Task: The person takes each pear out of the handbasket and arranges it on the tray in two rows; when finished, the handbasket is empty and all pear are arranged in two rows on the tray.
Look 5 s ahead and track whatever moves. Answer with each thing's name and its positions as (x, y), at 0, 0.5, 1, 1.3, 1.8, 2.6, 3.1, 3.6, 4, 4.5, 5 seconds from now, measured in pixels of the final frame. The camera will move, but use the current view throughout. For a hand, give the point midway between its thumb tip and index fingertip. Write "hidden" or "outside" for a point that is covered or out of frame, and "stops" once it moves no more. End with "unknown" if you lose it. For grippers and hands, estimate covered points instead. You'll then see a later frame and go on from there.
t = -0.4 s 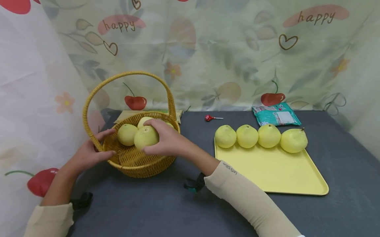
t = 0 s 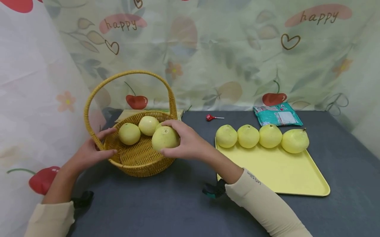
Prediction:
yellow-green pear: (165, 140) (197, 145) (218, 151) (225, 156) (229, 158) (229, 153) stops
yellow-green pear: (166, 132) (166, 132) (166, 132) (166, 132) (166, 132) (166, 132) (166, 132) (166, 132) (166, 132) (163, 133) (158, 137)
right hand: (163, 137) (194, 142) (213, 149) (220, 155) (225, 156) (227, 152) (225, 148) (199, 139) (168, 131) (160, 132) (157, 134)

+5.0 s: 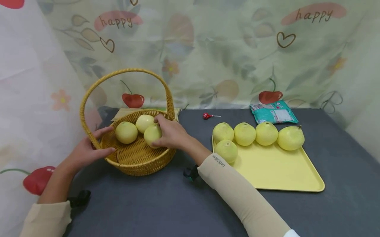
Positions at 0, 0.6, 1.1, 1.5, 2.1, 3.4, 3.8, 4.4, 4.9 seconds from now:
yellow-green pear: (154, 136) (154, 138) (155, 137) (157, 135) (162, 132) (217, 135) (239, 128) (251, 138) (249, 145)
right hand: (154, 133) (152, 135) (152, 133) (154, 132) (161, 130) (219, 132) (239, 123) (250, 133) (248, 138)

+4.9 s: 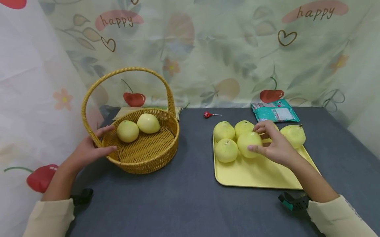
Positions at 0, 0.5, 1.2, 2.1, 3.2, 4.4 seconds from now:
right hand: (249, 137) (247, 144) (250, 148) (226, 131) (153, 123) (151, 123)

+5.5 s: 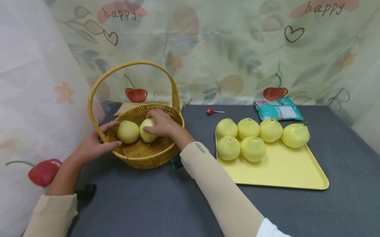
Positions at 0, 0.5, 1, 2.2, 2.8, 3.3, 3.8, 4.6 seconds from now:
yellow-green pear: (149, 130) (150, 132) (151, 135) (148, 140) (154, 138) (154, 119) (157, 118) (188, 120)
right hand: (147, 123) (148, 125) (146, 127) (145, 140) (152, 141) (152, 118) (154, 116) (184, 117)

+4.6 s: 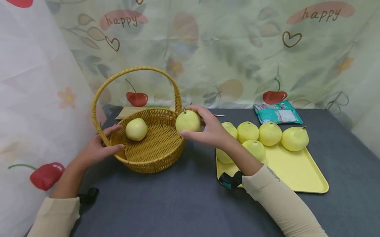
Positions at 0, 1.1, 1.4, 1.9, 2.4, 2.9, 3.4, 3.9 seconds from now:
yellow-green pear: (188, 124) (264, 129) (275, 133) (278, 148) (278, 151) stops
right hand: (184, 121) (258, 124) (268, 130) (271, 144) (272, 148) (270, 140) (243, 116) (185, 107)

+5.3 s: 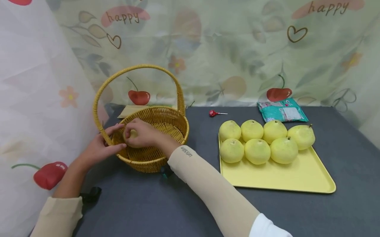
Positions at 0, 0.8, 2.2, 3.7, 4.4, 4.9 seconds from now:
yellow-green pear: (133, 134) (140, 143) (152, 129) (227, 125) (281, 132) (308, 129)
right hand: (129, 139) (140, 146) (148, 131) (219, 124) (267, 124) (295, 121)

